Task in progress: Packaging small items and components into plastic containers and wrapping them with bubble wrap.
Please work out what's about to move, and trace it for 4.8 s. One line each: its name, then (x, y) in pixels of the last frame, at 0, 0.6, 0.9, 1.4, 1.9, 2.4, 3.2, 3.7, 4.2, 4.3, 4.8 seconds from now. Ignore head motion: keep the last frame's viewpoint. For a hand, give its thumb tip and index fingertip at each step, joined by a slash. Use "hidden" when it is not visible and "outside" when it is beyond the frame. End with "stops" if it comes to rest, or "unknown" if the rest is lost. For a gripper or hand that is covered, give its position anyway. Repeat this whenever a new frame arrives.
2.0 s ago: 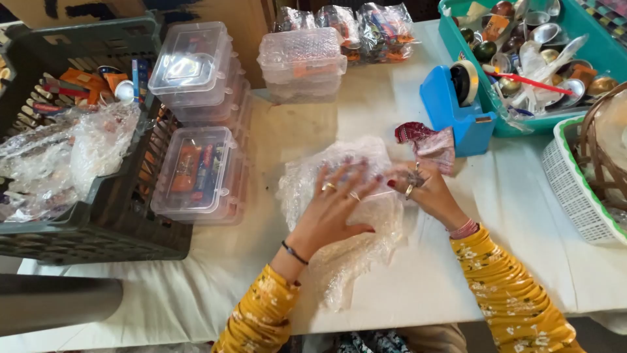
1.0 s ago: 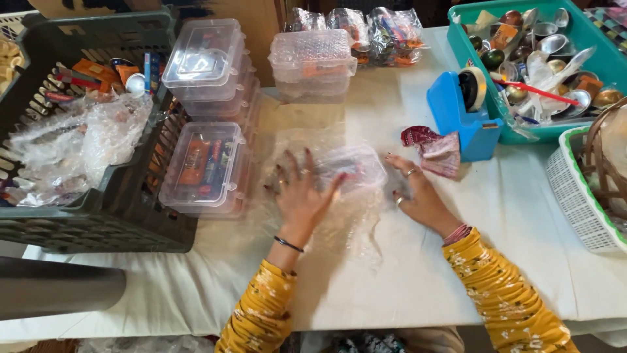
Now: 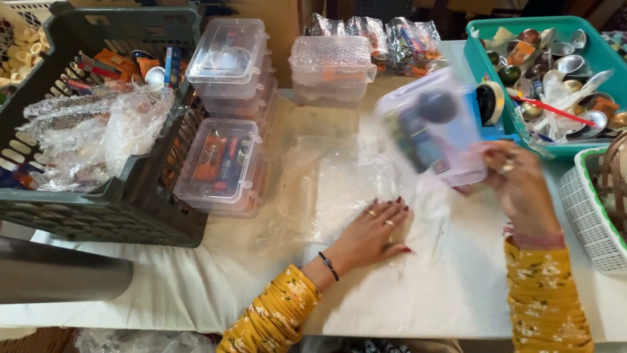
clear plastic box with blue items: (433, 127) (360, 196) (357, 195) (356, 194) (361, 198) (358, 195) (364, 196) (361, 193) (355, 190) (353, 190) (353, 184)
bubble wrap sheet: (338, 196) (339, 199) (339, 200) (351, 204) (360, 209) (366, 198) (356, 203) (354, 197) (353, 195) (350, 196) (347, 191)
left hand: (407, 247)/(402, 204) (426, 281)/(429, 235) (435, 276)/(424, 244) (446, 290)/(447, 258) (347, 249)/(350, 239) (368, 225)/(356, 211) (357, 229)/(355, 215) (358, 216)/(355, 204) (341, 208)/(333, 204) (335, 202)/(323, 198) (369, 216)/(362, 201)
right hand: (495, 150)/(489, 146) (396, 177)/(404, 154) (372, 229)/(365, 184) (373, 226)/(367, 182) (376, 228)/(369, 184) (391, 205)/(364, 187) (386, 224)/(378, 183) (377, 227)/(376, 224) (376, 202)/(377, 195) (373, 198)/(377, 193) (373, 194)/(378, 186)

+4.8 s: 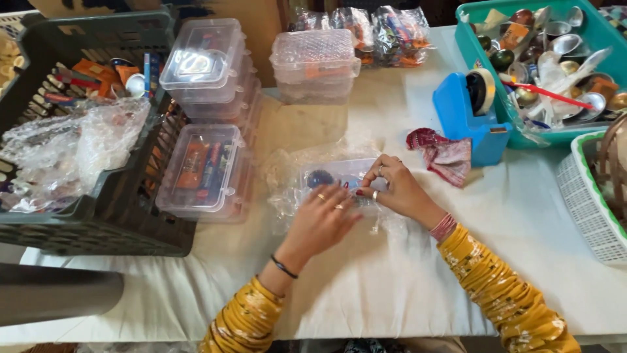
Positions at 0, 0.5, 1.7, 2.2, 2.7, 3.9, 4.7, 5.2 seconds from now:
clear plastic box with blue items: (341, 184) (344, 184) (340, 180) (340, 188) (360, 195) (368, 190) (370, 184) (368, 195)
bubble wrap sheet: (336, 191) (339, 183) (336, 183) (328, 203) (349, 205) (344, 197) (351, 209) (367, 226)
left hand: (358, 216)/(351, 201) (359, 214)/(353, 188) (358, 207)/(349, 192) (307, 231)/(318, 221) (294, 209)/(281, 206) (354, 233)/(316, 195) (302, 231)/(299, 229) (349, 296)/(345, 275)
right hand: (363, 192)/(367, 184) (422, 156)/(417, 149) (344, 173)/(330, 163) (340, 185)/(340, 159) (364, 190)/(369, 171) (377, 174)/(377, 168) (363, 171)/(369, 161) (361, 186)/(354, 175)

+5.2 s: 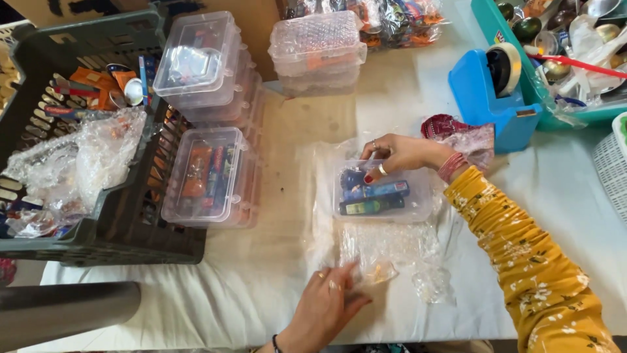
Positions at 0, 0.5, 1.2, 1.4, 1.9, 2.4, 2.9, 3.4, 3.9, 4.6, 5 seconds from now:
clear plastic box with blue items: (380, 191) (377, 194) (376, 199) (376, 195) (375, 201) (375, 217) (381, 212) (381, 205) (387, 205) (369, 215) (369, 205)
bubble wrap sheet: (380, 226) (387, 229) (383, 200) (381, 195) (382, 195) (377, 207) (381, 202) (385, 198) (384, 201) (373, 211) (371, 202)
left hand: (364, 300)/(359, 278) (382, 325)/(387, 304) (360, 180)/(356, 173) (355, 174)/(348, 172) (322, 206)/(325, 184) (330, 172)/(330, 157) (365, 193)/(359, 182) (369, 193)/(360, 180) (371, 195)/(360, 179) (349, 196)/(353, 181) (305, 166)/(300, 153)
right hand: (372, 182)/(364, 170) (369, 180)/(364, 170) (382, 183)/(364, 168) (382, 169)/(365, 163) (382, 187)/(371, 172) (377, 204)/(363, 188) (421, 236)/(433, 218) (438, 217)/(442, 214) (372, 155)/(382, 130) (385, 229)/(382, 203) (390, 233)/(379, 193)

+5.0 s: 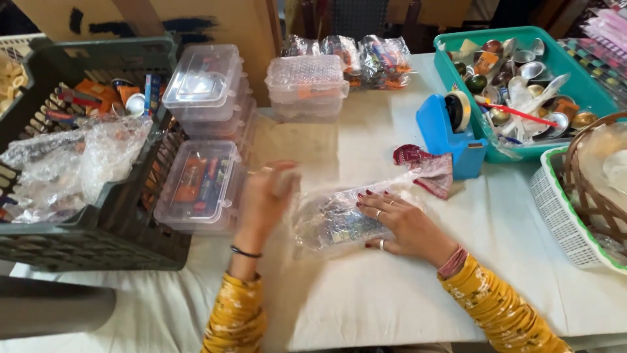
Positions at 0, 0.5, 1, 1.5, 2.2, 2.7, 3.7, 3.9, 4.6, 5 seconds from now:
clear plastic box with blue items: (351, 217) (361, 199) (358, 203) (361, 199) (354, 200) (352, 201) (364, 199) (356, 205) (367, 183) (365, 184)
bubble wrap sheet: (353, 215) (362, 197) (361, 199) (361, 196) (353, 197) (353, 198) (367, 197) (354, 204) (368, 176) (365, 179)
piece of clear tape: hidden hidden (480, 140) (486, 168) (356, 187) (354, 190) hidden hidden hidden hidden
left hand: (297, 177)/(293, 164) (366, 219)/(359, 190) (367, 219)/(358, 192) (366, 219)/(357, 191) (367, 219)/(354, 194) (364, 220)/(352, 199) (351, 186)/(332, 164) (342, 173)/(329, 181) (352, 164)/(354, 142) (353, 157)/(359, 147)
right hand: (368, 244)/(360, 207) (399, 209)/(400, 177) (489, 141)/(485, 141) (494, 167)/(490, 170) (361, 187)/(361, 188) (359, 190)/(359, 188) (395, 231)/(414, 240) (390, 193)/(395, 201) (413, 180)/(399, 143) (369, 175)/(387, 133)

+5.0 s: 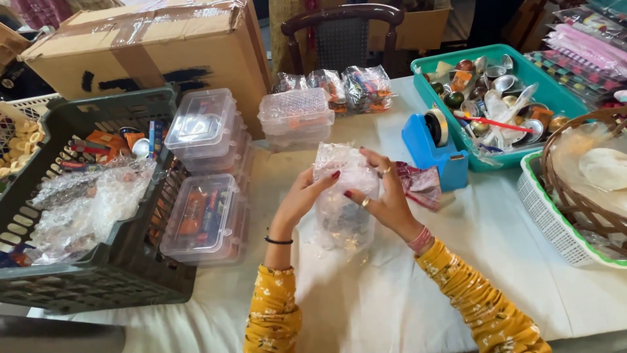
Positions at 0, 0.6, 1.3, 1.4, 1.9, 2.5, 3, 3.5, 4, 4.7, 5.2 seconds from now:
bubble wrap sheet: (346, 199) (344, 201) (343, 208) (343, 210) (346, 210) (350, 213) (348, 212) (348, 214) (347, 212) (345, 209) (350, 214)
left hand: (333, 179)/(339, 169) (338, 183)/(338, 165) (334, 187)/(341, 170) (332, 187)/(341, 165) (339, 186)/(327, 174) (344, 185)/(342, 167) (335, 179)/(338, 169) (336, 187)/(343, 179) (332, 195)/(342, 196) (333, 197)/(335, 181) (345, 204)/(343, 179)
right hand: (347, 194)/(359, 154) (344, 180)/(362, 153) (355, 178)/(358, 170) (354, 184)/(351, 173) (347, 186)/(358, 164) (358, 177)/(367, 162) (362, 177)/(366, 173) (348, 203)/(358, 180) (343, 207)/(350, 183) (358, 200)/(362, 191) (369, 203)/(357, 199)

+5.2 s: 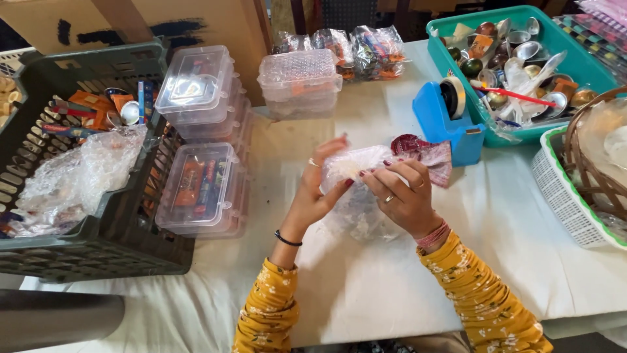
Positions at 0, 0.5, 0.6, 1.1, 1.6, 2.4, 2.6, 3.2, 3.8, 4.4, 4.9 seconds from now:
clear plastic box with blue items: (356, 189) (354, 183) (355, 182) (357, 183) (356, 183) (361, 180) (364, 184) (364, 180) (350, 180) (345, 156) (369, 166)
bubble wrap sheet: (356, 191) (354, 185) (355, 184) (357, 186) (356, 186) (361, 183) (364, 186) (364, 182) (350, 180) (347, 157) (372, 165)
piece of clear tape: hidden hidden hidden (467, 115) (469, 132) (469, 140) (386, 166) (363, 174) hidden hidden hidden
left hand: (350, 180)/(349, 152) (352, 172)/(345, 159) (354, 171)/(344, 157) (355, 174)/(343, 159) (355, 174)/(341, 158) (357, 172)/(345, 155) (357, 173)/(347, 154) (355, 177)/(348, 156) (337, 160)/(329, 154) (293, 164)/(308, 151) (311, 163)/(327, 157)
right hand: (376, 179)/(364, 174) (369, 191)/(361, 178) (382, 190)/(379, 173) (475, 115)/(475, 115) (484, 134)/(476, 134) (478, 145)/(472, 142) (403, 169)/(394, 163) (367, 173)/(383, 137) (364, 183)/(387, 147) (371, 192)/(390, 157) (415, 170)/(408, 159)

